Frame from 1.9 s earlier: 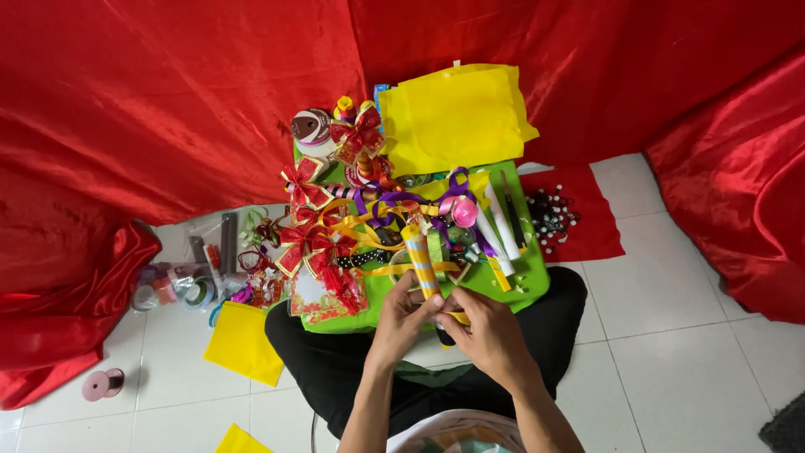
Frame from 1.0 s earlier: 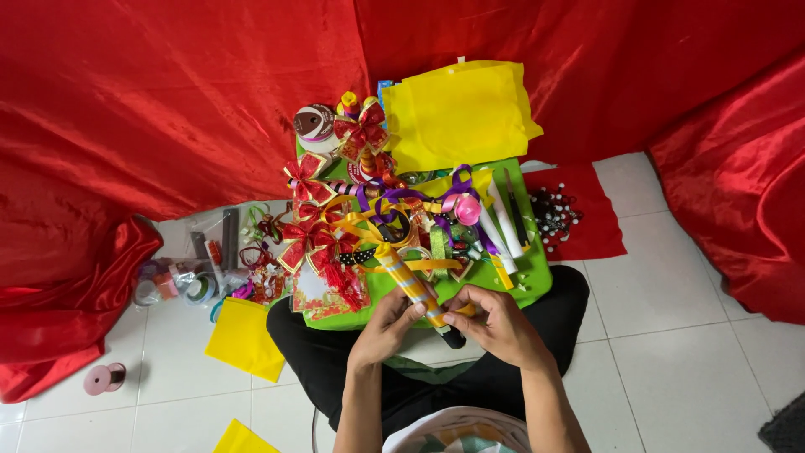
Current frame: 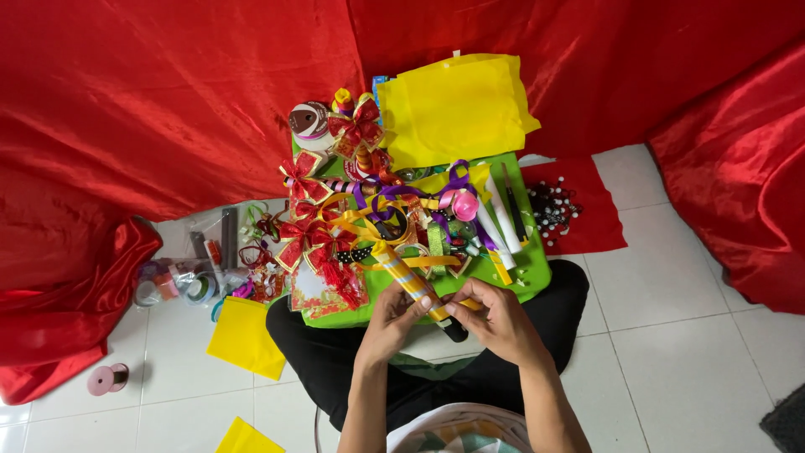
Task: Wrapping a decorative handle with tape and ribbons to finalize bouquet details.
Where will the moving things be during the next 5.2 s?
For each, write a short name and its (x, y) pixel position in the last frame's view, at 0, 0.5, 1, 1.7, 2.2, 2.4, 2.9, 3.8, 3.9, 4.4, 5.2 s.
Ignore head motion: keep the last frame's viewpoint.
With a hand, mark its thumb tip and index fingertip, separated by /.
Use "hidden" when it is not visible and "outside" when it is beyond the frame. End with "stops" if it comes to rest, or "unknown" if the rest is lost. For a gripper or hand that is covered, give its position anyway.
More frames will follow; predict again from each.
yellow and silver striped handle: (419, 289) (413, 283) (407, 308) (412, 310) (411, 305) (410, 304) (407, 327) (405, 320) (405, 320) (405, 313) (402, 325)
left hand: (430, 301)/(432, 293) (440, 306)/(435, 284) (436, 327)/(438, 305) (436, 331)/(434, 309) (435, 330)/(435, 306) (439, 333)/(434, 305) (441, 341)/(435, 319) (443, 335)/(432, 312) (443, 335)/(432, 312) (441, 332)/(422, 295) (444, 339)/(423, 317)
right hand: (450, 307)/(453, 308) (447, 311)/(452, 300) (453, 321)/(459, 314) (451, 319)/(458, 314) (448, 323)/(453, 321) (449, 319)/(459, 312) (458, 336)/(463, 327) (455, 329)/(460, 321) (456, 329)/(460, 321) (447, 326)/(455, 321) (454, 341)/(459, 322)

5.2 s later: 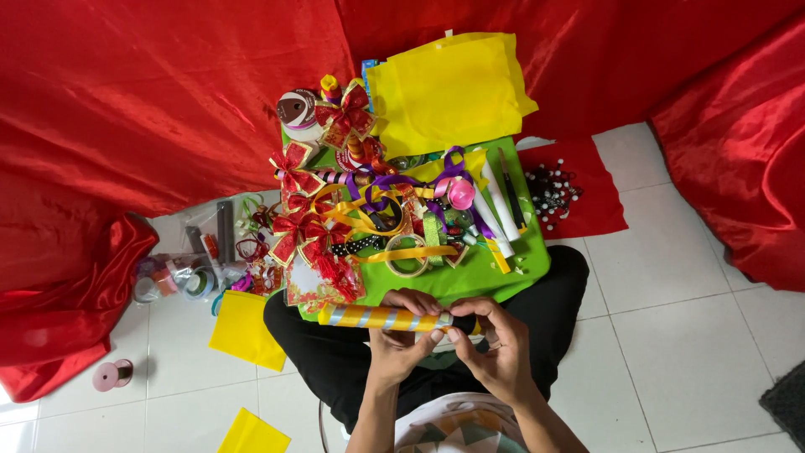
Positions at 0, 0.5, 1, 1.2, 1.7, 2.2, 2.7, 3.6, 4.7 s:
yellow and silver striped handle: (398, 320) (396, 319) (395, 313) (395, 317) (394, 318) (373, 308) (371, 306) (397, 307) (411, 309)
left hand: (441, 333)/(419, 312) (438, 330)/(420, 305) (440, 324)/(429, 302) (438, 328)/(425, 305) (434, 328)/(420, 306) (414, 306)/(396, 296) (413, 305)/(395, 294) (444, 332)/(431, 316) (457, 338)/(449, 322)
right hand: (451, 335)/(456, 316) (446, 332)/(454, 323) (447, 325)/(457, 319) (448, 328)/(456, 300) (442, 332)/(444, 299) (433, 310)/(436, 308) (428, 312)/(426, 313) (460, 325)/(476, 329) (461, 326)/(476, 326)

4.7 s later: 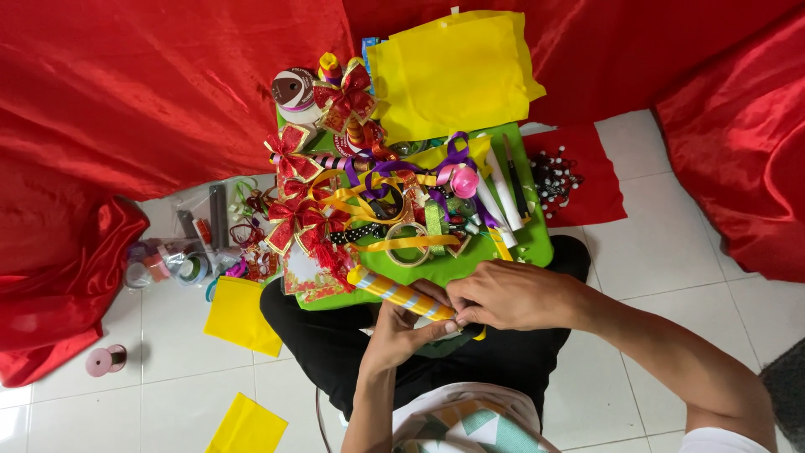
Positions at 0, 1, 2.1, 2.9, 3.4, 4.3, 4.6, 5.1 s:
yellow and silver striped handle: (410, 299) (409, 299) (409, 316) (411, 321) (411, 319) (408, 303) (392, 280) (398, 264)
left hand: (457, 329)/(448, 313) (453, 319)/(438, 295) (460, 324)/(441, 304) (462, 327)/(444, 308) (462, 325)/(446, 307) (453, 309)/(440, 292) (432, 291)/(420, 272) (407, 275)/(416, 262)
right hand: (461, 318)/(477, 318) (470, 295)/(470, 287) (462, 313)/(466, 307) (465, 313)/(469, 281) (464, 310)/(480, 275) (455, 286)/(469, 270) (439, 312)/(447, 272) (429, 299)/(429, 274)

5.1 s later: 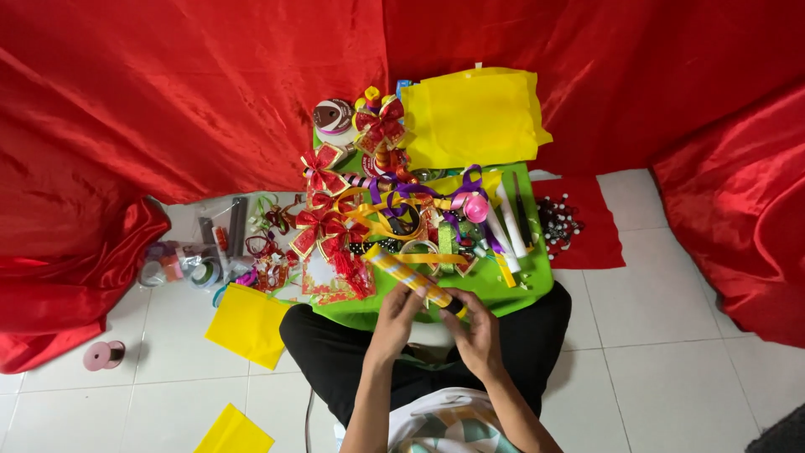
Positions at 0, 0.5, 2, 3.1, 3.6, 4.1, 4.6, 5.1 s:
yellow and silver striped handle: (415, 281) (427, 272) (427, 278) (423, 288) (425, 287) (425, 288) (428, 286) (469, 276)
left hand: (423, 291)/(432, 281) (431, 294)/(437, 278) (429, 287)/(437, 279) (425, 290)/(422, 277) (427, 293)/(423, 278) (428, 293)/(425, 279) (426, 288)/(425, 276) (342, 215)/(342, 199)
right hand: (441, 316)/(442, 293) (440, 323)/(434, 307) (437, 320)/(434, 309) (429, 325)/(425, 315) (433, 324)/(428, 307) (430, 325)/(427, 312) (432, 321)/(429, 309) (465, 312)/(467, 295)

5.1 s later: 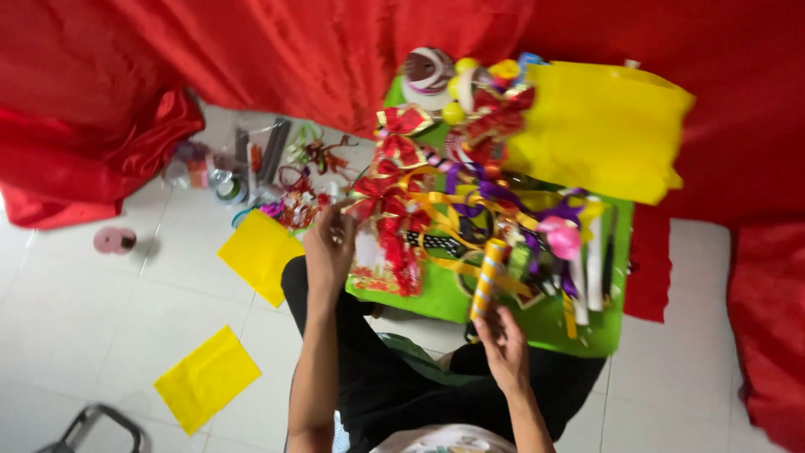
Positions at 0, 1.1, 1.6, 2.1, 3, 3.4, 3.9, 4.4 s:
yellow and silver striped handle: (484, 287) hidden hidden (562, 384) (489, 312) (476, 297) (491, 288) (459, 269)
thin red ribbon: hidden hidden hidden (368, 132) (416, 162) (471, 163) (522, 136) (492, 251)
left hand: (354, 220)/(354, 204) (371, 178)/(362, 182) (363, 183)/(361, 176) (382, 153)/(378, 154) (408, 132)/(412, 129) (456, 151)/(466, 143) (516, 95)/(510, 102) (477, 249)/(473, 246)

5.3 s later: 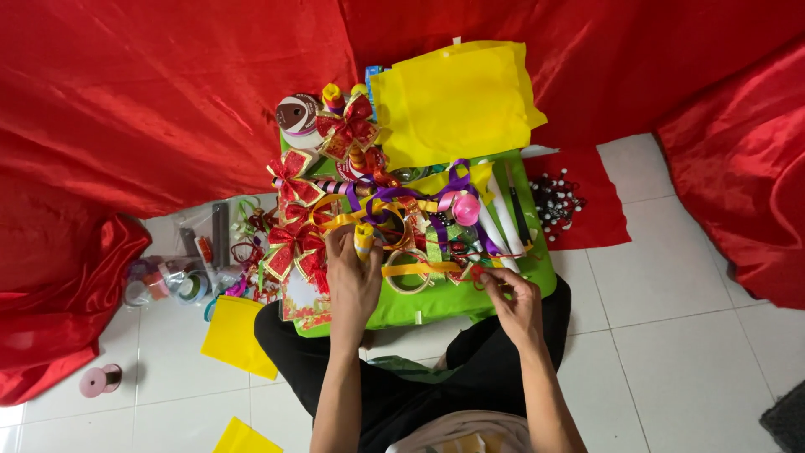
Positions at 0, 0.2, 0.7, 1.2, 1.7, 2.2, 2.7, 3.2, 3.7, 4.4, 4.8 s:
yellow and silver striped handle: (364, 245) (374, 249) (420, 281) (399, 287) (390, 278) (412, 288) (427, 295) (427, 298) (425, 297) (428, 293) (433, 285)
thin red ribbon: (473, 271) (462, 278) (449, 280) (448, 273) (458, 271) (460, 277) (460, 284) (464, 286) (462, 287) (473, 284) (469, 291)
left hand: (377, 239)/(371, 246) (387, 252)/(386, 245) (449, 289)/(444, 283) (428, 275)/(423, 270) (419, 273)/(418, 264) (425, 298)/(418, 275) (441, 309)/(432, 284) (447, 308)/(429, 286) (452, 304)/(430, 284) (454, 301)/(428, 279) (457, 292)/(440, 269)
right hand: (479, 277)/(476, 275) (477, 280)/(472, 279) (458, 285)/(458, 282) (477, 276)/(472, 270) (535, 264)/(531, 252) (501, 273)/(498, 256) (487, 295)/(482, 285) (487, 304)/(490, 299) (488, 302)/(469, 288) (490, 292)/(491, 274) (485, 287)/(483, 277)

